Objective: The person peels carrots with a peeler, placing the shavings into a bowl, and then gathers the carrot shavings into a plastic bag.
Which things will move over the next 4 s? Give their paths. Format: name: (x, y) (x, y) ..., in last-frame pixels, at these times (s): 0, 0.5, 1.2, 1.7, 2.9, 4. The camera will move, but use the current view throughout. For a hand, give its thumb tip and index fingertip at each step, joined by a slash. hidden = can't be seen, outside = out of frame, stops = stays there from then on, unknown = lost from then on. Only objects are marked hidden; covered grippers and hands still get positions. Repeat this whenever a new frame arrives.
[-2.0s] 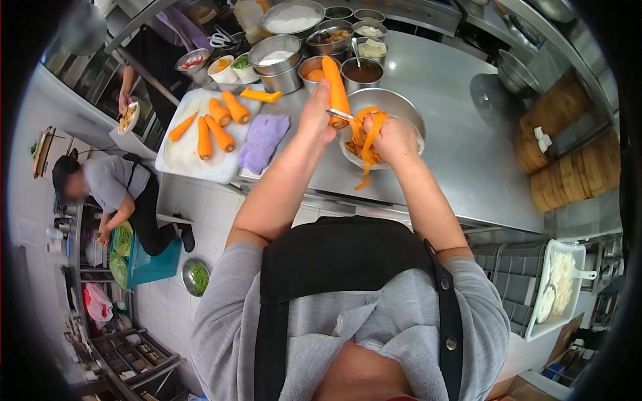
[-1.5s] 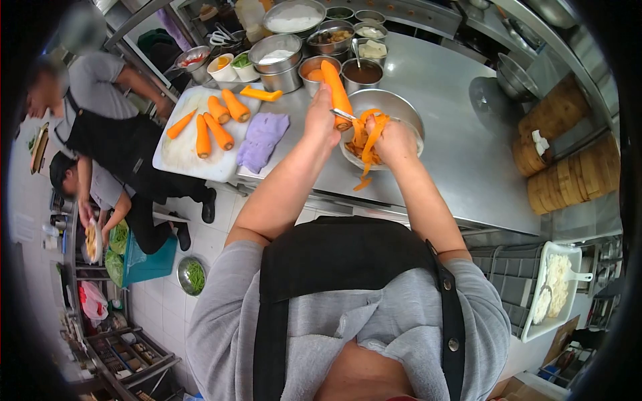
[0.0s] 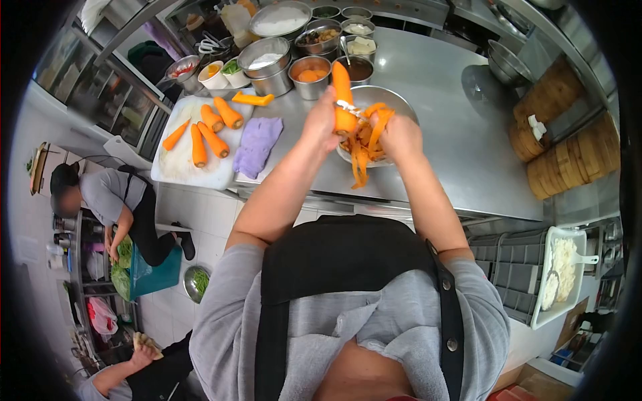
large orange carrot: (343, 97) (326, 134) (188, 132) (187, 142) stops
black-handled peeler: (365, 115) (384, 90) (387, 115) (383, 112) (381, 124) (423, 131)
left hand: (327, 86)/(345, 93) (310, 121)/(331, 117) (194, 138)/(185, 135) (369, 126)/(355, 77) (374, 114)/(376, 119) (349, 117)/(337, 101)
right hand: (372, 117)/(384, 128) (390, 92)/(396, 102) (393, 120)/(400, 115) (400, 119)/(403, 111) (387, 124)/(384, 135) (410, 139)/(413, 144)

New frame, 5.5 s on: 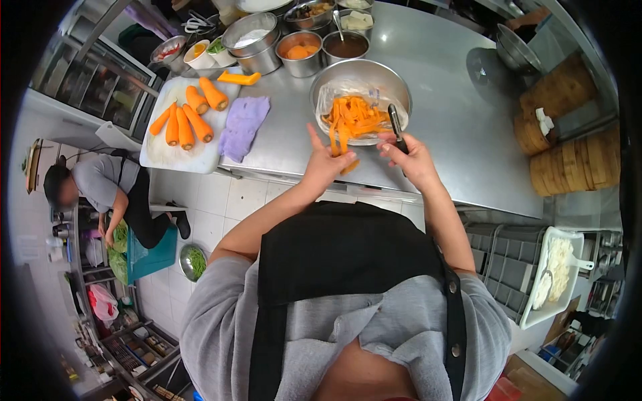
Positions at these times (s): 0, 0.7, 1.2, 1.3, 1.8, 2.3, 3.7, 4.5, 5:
black-handled peeler: (399, 138) (407, 140) (422, 131) (422, 130) (371, 125) (223, 94) hidden hidden hidden
clear plastic bag of carrot shavings: (358, 114) (358, 114) (358, 114) (358, 114) (358, 114) (358, 114) (358, 114) (368, 96) (355, 78)
left hand: (351, 154)/(309, 131) (349, 92)/(342, 82) (346, 173)/(348, 166) (348, 170)/(349, 165) (295, 112)/(298, 101) (253, 136)/(244, 114) (275, 97)/(265, 86) (301, 71)/(308, 75) (312, 53)/(314, 48)
right hand: (386, 145)/(381, 137) (394, 150)/(392, 148) (405, 136)/(404, 135) (405, 135)/(404, 133) (369, 141)/(369, 125) (230, 102)/(226, 85) (228, 84)/(229, 71) (407, 74)/(404, 70) (413, 47)/(405, 42)

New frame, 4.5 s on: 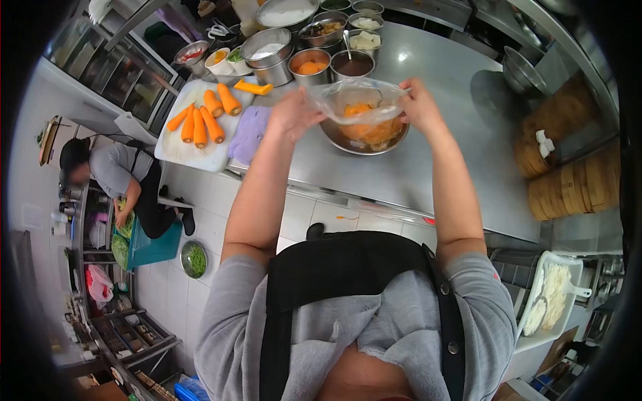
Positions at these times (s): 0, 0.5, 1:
clear plastic bag of carrot shavings: (363, 112) (351, 95) (337, 111)
left hand: (305, 86)/(312, 91) (314, 71)/(316, 66) (284, 89)/(293, 90)
right hand: (402, 93)/(400, 90) (406, 68)/(401, 63) (375, 110)/(375, 104)

